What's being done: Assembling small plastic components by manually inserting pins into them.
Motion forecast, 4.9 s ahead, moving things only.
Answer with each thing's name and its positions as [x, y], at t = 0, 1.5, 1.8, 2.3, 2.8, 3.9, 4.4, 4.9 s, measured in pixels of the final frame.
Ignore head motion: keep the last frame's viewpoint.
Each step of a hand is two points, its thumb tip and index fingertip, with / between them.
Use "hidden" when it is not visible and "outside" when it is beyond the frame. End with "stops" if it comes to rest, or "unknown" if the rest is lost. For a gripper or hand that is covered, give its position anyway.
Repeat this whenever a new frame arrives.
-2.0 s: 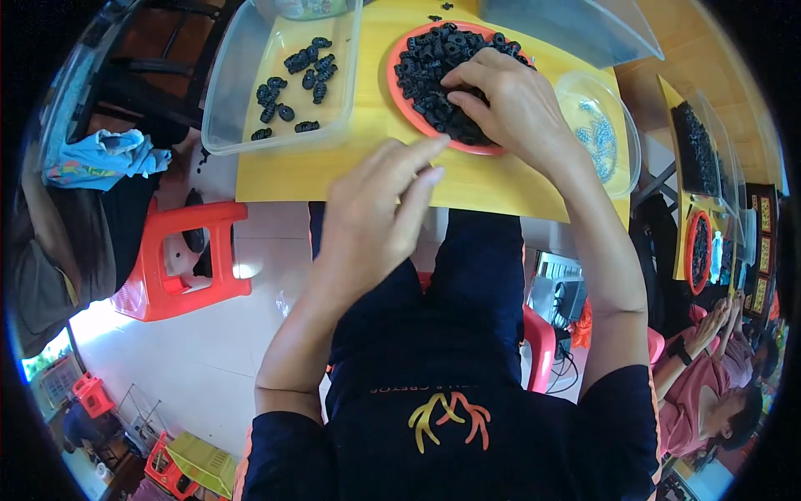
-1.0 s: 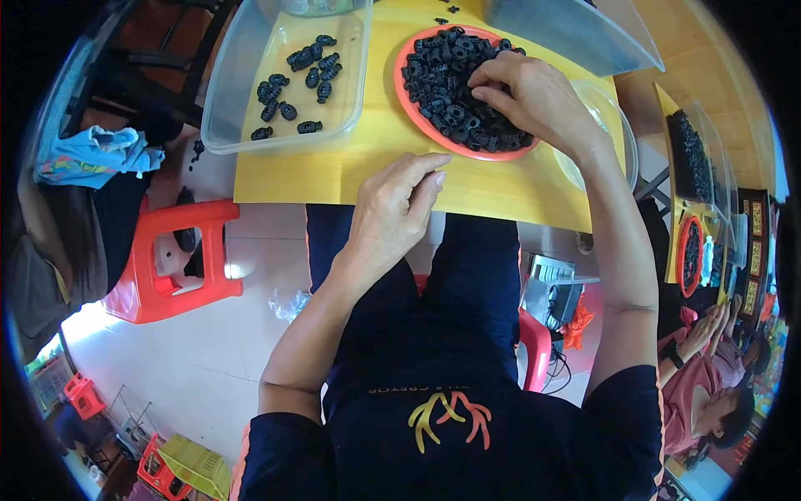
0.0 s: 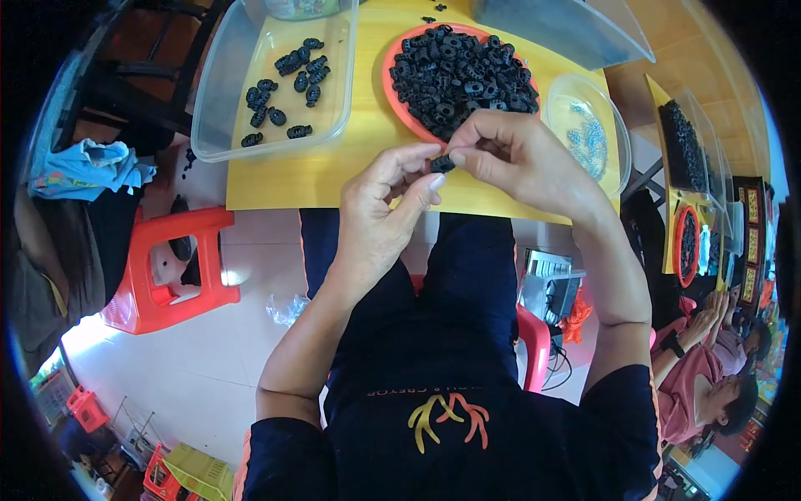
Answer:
black oval cord-lock housing: [442, 164] [402, 164] [486, 192] [485, 205] hidden [490, 183] [534, 178] [544, 178]
small black plastic piece: hidden hidden hidden [552, 210] [552, 210] hidden hidden [606, 209]
left hand: [441, 180]/[437, 152] [404, 175]/[402, 157] [486, 200]/[491, 180] [481, 206]/[487, 185] [472, 226]/[460, 193] [492, 194]/[491, 173] [538, 188]/[533, 174] [549, 191]/[542, 177]
right hand: [460, 156]/[461, 155] [648, 251]/[633, 259] [619, 224]/[610, 225] [559, 208]/[557, 214] [543, 212]/[541, 212] [546, 180]/[545, 175] [633, 202]/[635, 198] [594, 205]/[599, 196]

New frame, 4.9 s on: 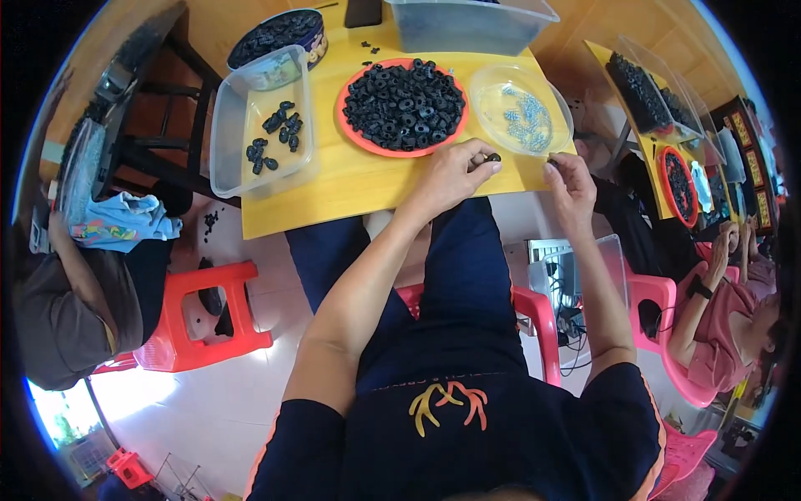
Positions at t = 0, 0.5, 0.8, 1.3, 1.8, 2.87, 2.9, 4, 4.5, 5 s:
black oval cord-lock housing: [491, 158] [497, 159] [493, 158] [489, 156] [486, 153] [412, 171] [412, 171] [417, 180] [413, 178] [405, 170]
small black plastic piece: [551, 162] [547, 163] [544, 166] [549, 170] [543, 156] [413, 79] [412, 80] hidden hidden hidden
left hand: [497, 166]/[490, 158] [502, 166]/[495, 156] [499, 166]/[492, 156] [492, 164]/[488, 155] [490, 159]/[486, 150] [417, 182]/[411, 163] [417, 182]/[411, 162] [420, 190]/[414, 171] [418, 187]/[411, 169] [409, 180]/[404, 165]
right hand: [550, 168]/[552, 159] [549, 171]/[550, 159] [546, 173]/[548, 162] [540, 178]/[548, 168] [544, 166]/[545, 152] [434, 85]/[431, 77] [433, 85]/[431, 77] [413, 94]/[415, 84] [404, 95]/[409, 84] [410, 89]/[411, 86]

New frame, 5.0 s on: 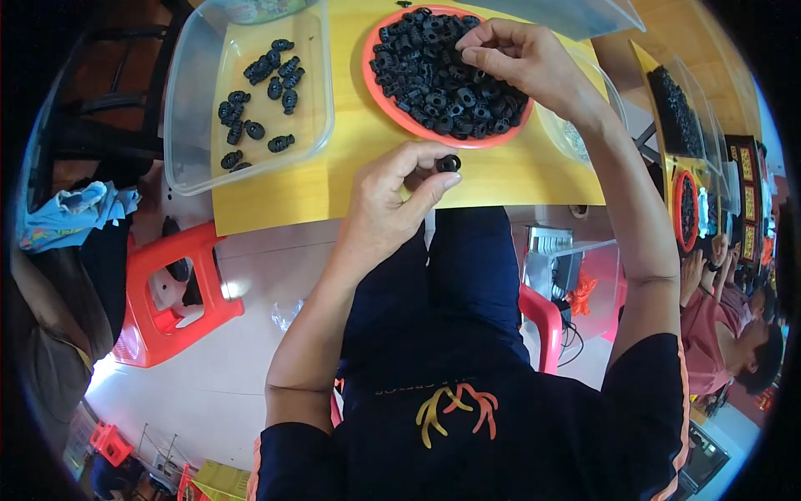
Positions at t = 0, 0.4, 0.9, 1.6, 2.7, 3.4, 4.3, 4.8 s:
black oval cord-lock housing: [448, 164] [443, 166] [430, 167] [421, 169] [446, 167] [452, 177] stops
left hand: [451, 178]/[447, 156] [447, 180]/[443, 160] [434, 181]/[434, 158] [420, 181]/[422, 154] [451, 181]/[449, 159] [454, 191]/[457, 168] stops
right hand: [468, 53]/[465, 49] [497, 58]/[479, 56] [587, 65]/[575, 56] [557, 111]/[554, 103] [471, 169]/[470, 166] [470, 160]/[484, 157] [434, 91]/[423, 78] [411, 92]/[402, 77]

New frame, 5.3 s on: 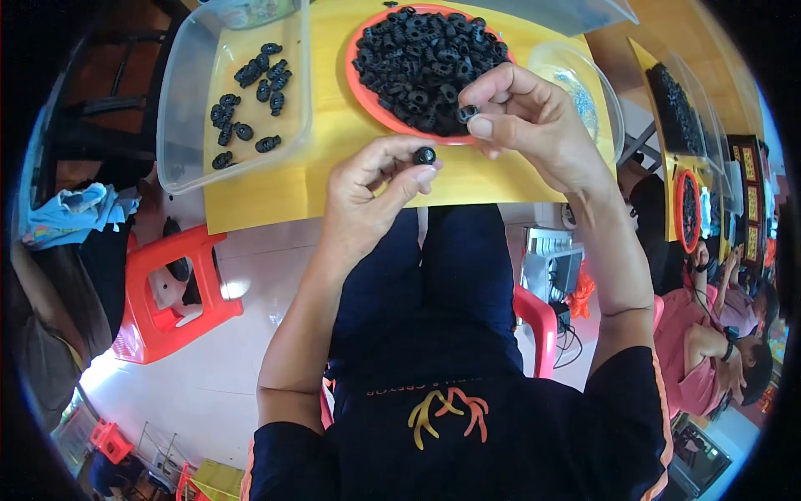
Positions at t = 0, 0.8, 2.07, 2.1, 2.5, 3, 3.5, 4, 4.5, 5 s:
black oval cord-lock housing: [424, 157] [473, 170] [457, 166] [456, 166] [457, 164] [463, 170] [465, 171] [463, 172] [447, 162] [455, 167]
small metal spring: [427, 155] [477, 170] hidden hidden hidden hidden hidden hidden hidden hidden
black plastic plunger pin: [467, 114] [498, 146] [475, 164] [474, 164] [475, 162] [480, 169] [480, 170] [481, 173] [459, 161] [468, 166]
left hand: [427, 172]/[429, 147] [469, 188]/[476, 151] [461, 181]/[461, 144] [460, 180]/[460, 144] [453, 174]/[456, 150] [457, 181]/[459, 156] [459, 184]/[460, 160] [460, 188]/[457, 160] [446, 171]/[445, 149] [453, 174]/[453, 152]
right hand: [476, 123]/[464, 102] [511, 153]/[497, 130] [496, 166]/[479, 152] [495, 166]/[479, 152] [495, 164]/[478, 150] [494, 168]/[479, 154] [494, 168]/[481, 163] [494, 177]/[487, 175] [472, 168]/[475, 158] [483, 172]/[473, 166]

